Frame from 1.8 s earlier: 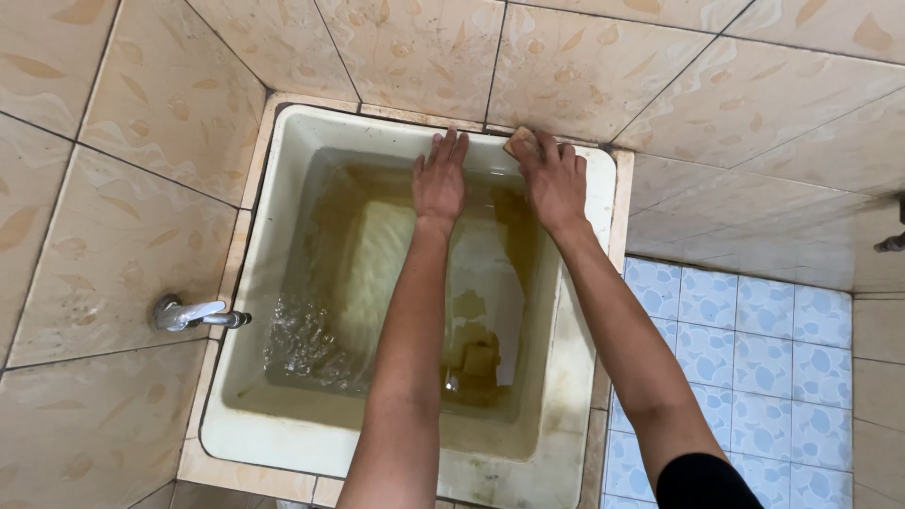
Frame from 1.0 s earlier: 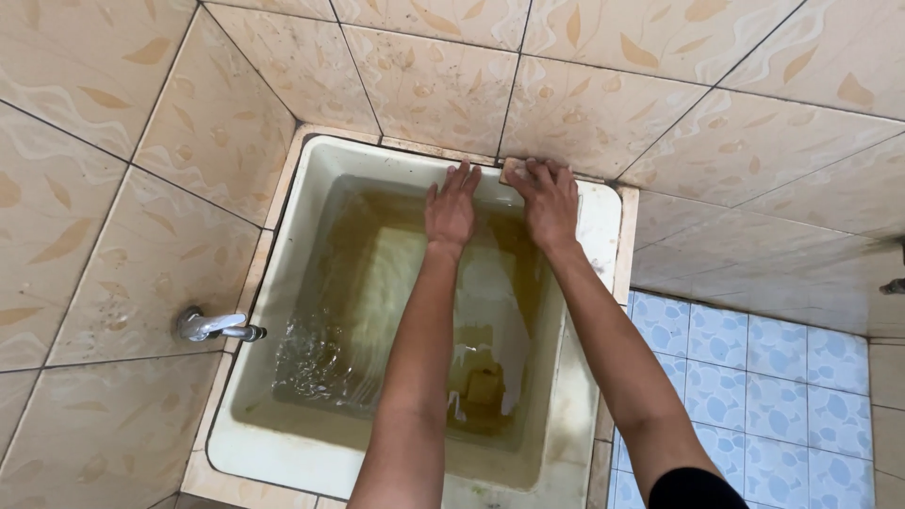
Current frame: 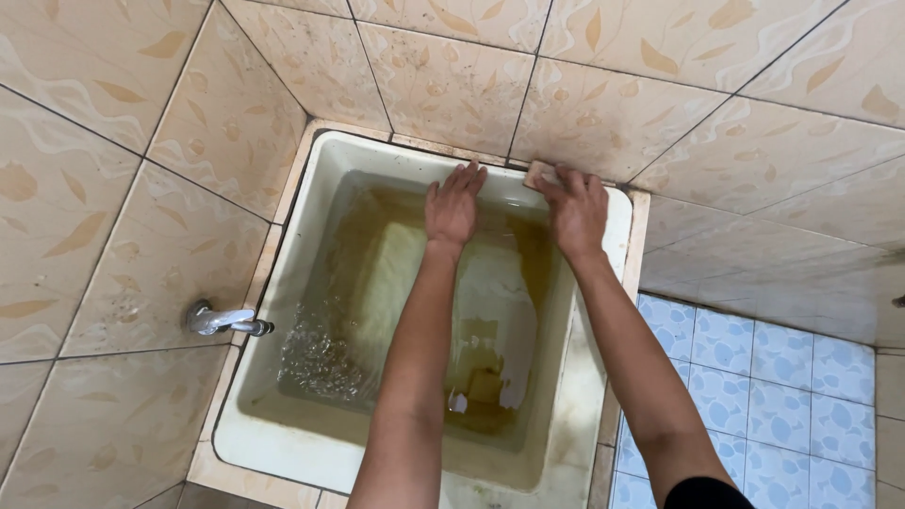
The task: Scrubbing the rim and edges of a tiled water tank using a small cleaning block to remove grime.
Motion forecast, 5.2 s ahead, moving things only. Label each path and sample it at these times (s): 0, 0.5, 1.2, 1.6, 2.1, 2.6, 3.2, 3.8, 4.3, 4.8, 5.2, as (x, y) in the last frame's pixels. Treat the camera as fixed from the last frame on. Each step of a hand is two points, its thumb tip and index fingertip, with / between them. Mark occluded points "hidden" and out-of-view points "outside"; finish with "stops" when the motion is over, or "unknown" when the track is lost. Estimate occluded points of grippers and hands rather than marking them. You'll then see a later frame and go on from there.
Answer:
small wooden scrub brush: (542, 177) (537, 175) (481, 167) (477, 166) (461, 163) (436, 158) (434, 161) (405, 152) (362, 143) (333, 136) (330, 137)
left hand: (466, 199)/(485, 171) (445, 192)/(449, 159) (443, 190)/(450, 160) (442, 189)/(452, 159) (396, 187)/(399, 149) (389, 188)/(399, 149) (394, 191)/(398, 151) (338, 195)/(321, 157) (332, 204)/(321, 168) stops
right hand: (549, 195)/(540, 182) (545, 194)/(536, 182) (488, 183)/(477, 178) (483, 185)/(473, 175) (467, 184)/(458, 174) (441, 178)/(432, 168) (443, 180)/(432, 171) (411, 171)/(401, 161) (374, 164)/(360, 152) (344, 158)/(330, 144) (343, 158)/(328, 144)

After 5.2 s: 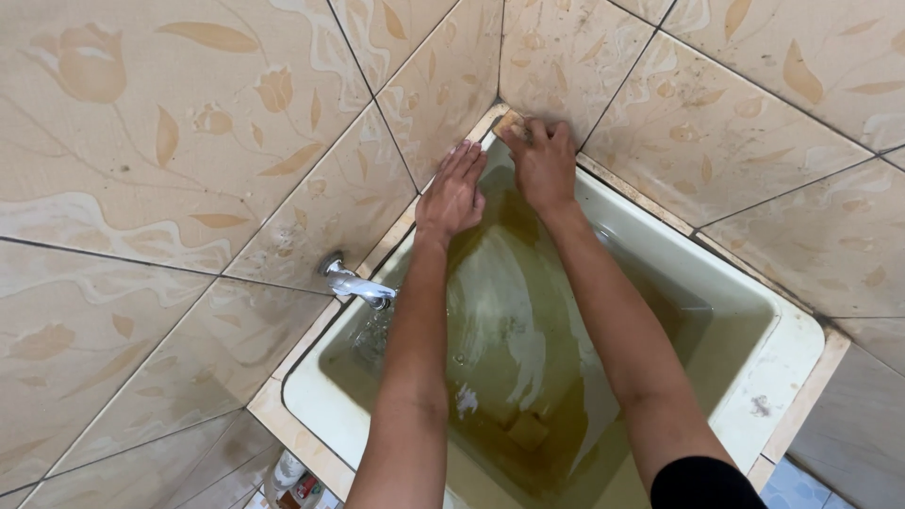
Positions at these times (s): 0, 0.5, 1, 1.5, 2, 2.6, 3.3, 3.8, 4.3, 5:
small wooden scrub brush: (512, 129) (514, 126) (502, 132) (500, 125) (484, 150) (478, 157) (454, 192) (444, 199) (447, 195) (416, 235)
left hand: (479, 193)/(486, 155) (479, 192)/(486, 156) (477, 195)/(484, 164) (470, 191)/(470, 184) (465, 193)/(466, 192) (449, 234)/(452, 212) (438, 247)/(435, 216) (439, 254)/(430, 220) (438, 277)/(422, 237) (390, 308)/(380, 277)
right hand: (513, 154)/(507, 135) (512, 152)/(508, 132) (501, 160)/(495, 141) (498, 151)/(494, 131) (482, 177)/(476, 154) (481, 184)/(469, 164) (458, 221)/(446, 199) (453, 228)/(438, 207) (453, 220)/(439, 201) (428, 263)/(409, 240)

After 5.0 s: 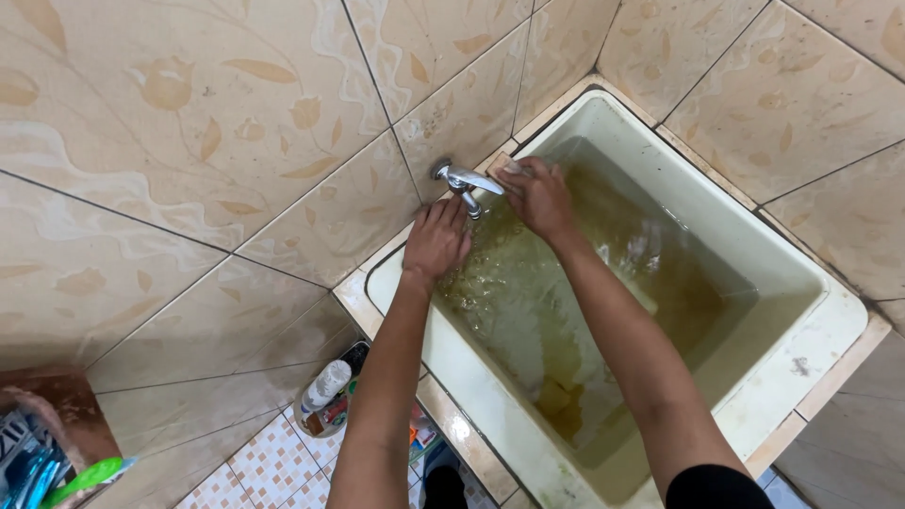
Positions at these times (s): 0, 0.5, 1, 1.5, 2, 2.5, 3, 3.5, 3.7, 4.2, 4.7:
small wooden scrub brush: (505, 170) (502, 174) (469, 210) (434, 236) (435, 228) (421, 237) (412, 254) (441, 231) (410, 259) (431, 237) (416, 251)
left hand: (467, 232)/(464, 203) (431, 246)/(437, 225) (410, 265)/(416, 245) (408, 269)/(413, 250) (387, 278)/(390, 267) stops
right hand: (509, 197)/(497, 173) (503, 204)/(503, 185) (474, 241)/(469, 219) (438, 264)/(428, 242) (444, 255)/(434, 236) (424, 270)/(414, 248) (421, 282)/(408, 263) (447, 260)/(436, 238) (418, 286)/(404, 266) (440, 264)/(426, 247) (424, 280)/(413, 261)

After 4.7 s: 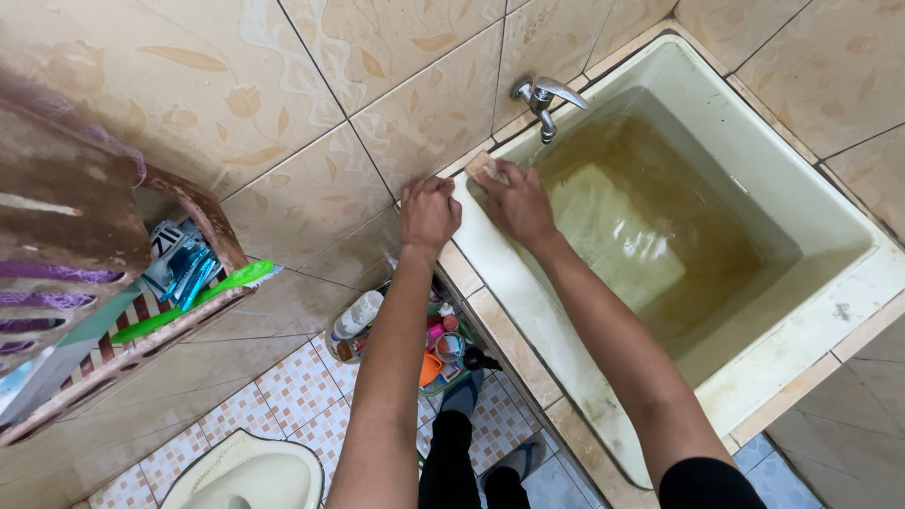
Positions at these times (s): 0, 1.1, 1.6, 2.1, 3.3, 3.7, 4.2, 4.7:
small wooden scrub brush: (484, 170) (485, 215) (485, 215) (482, 237) (487, 221) (483, 229) (490, 257) (499, 269)
left hand: (452, 200)/(454, 185) (446, 202)/(450, 187) (442, 213)/(451, 195) (442, 214)/(452, 196) (456, 234)/(459, 207) (455, 231)/(459, 208) (462, 231)/(474, 218) (468, 228)/(476, 219)
right hand: (487, 199)/(479, 180) (486, 243)/(479, 222) (496, 241)/(479, 224) (495, 266)/(479, 248) (487, 254)/(483, 232) (486, 260)/(479, 237) (496, 290)/(488, 268) (509, 299)/(497, 278)

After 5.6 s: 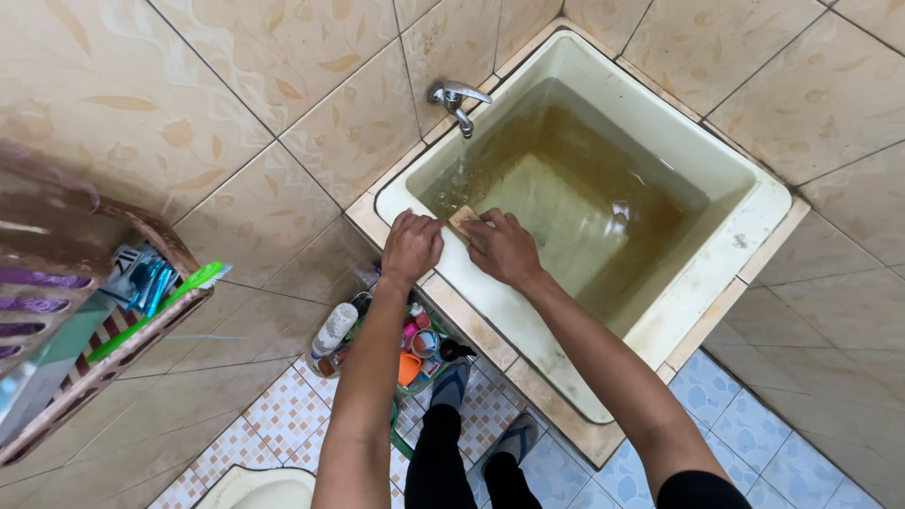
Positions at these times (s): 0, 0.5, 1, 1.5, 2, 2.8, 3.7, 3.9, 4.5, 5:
small wooden scrub brush: (467, 222) (599, 219) (730, 228) (737, 232) (746, 221) (770, 192) (753, 200) (772, 191) (758, 193) (762, 189)
left hand: (438, 233)/(444, 226) (561, 225)/(563, 223) (672, 240)/(671, 238) (695, 262)/(698, 248) (696, 269)/(694, 253) (699, 265)/(719, 232) (720, 240)/(714, 230) (723, 241)/(719, 231) (712, 248)/(712, 236) (708, 251)/(712, 234)
right hand: (471, 252)/(465, 231) (596, 245)/(597, 217) (714, 256)/(724, 229) (725, 256)/(731, 233) (740, 248)/(740, 223) (764, 216)/(760, 194) (751, 227)/(746, 207) (767, 219)/(761, 196) (749, 219)/(748, 198) (751, 212)/(753, 192)

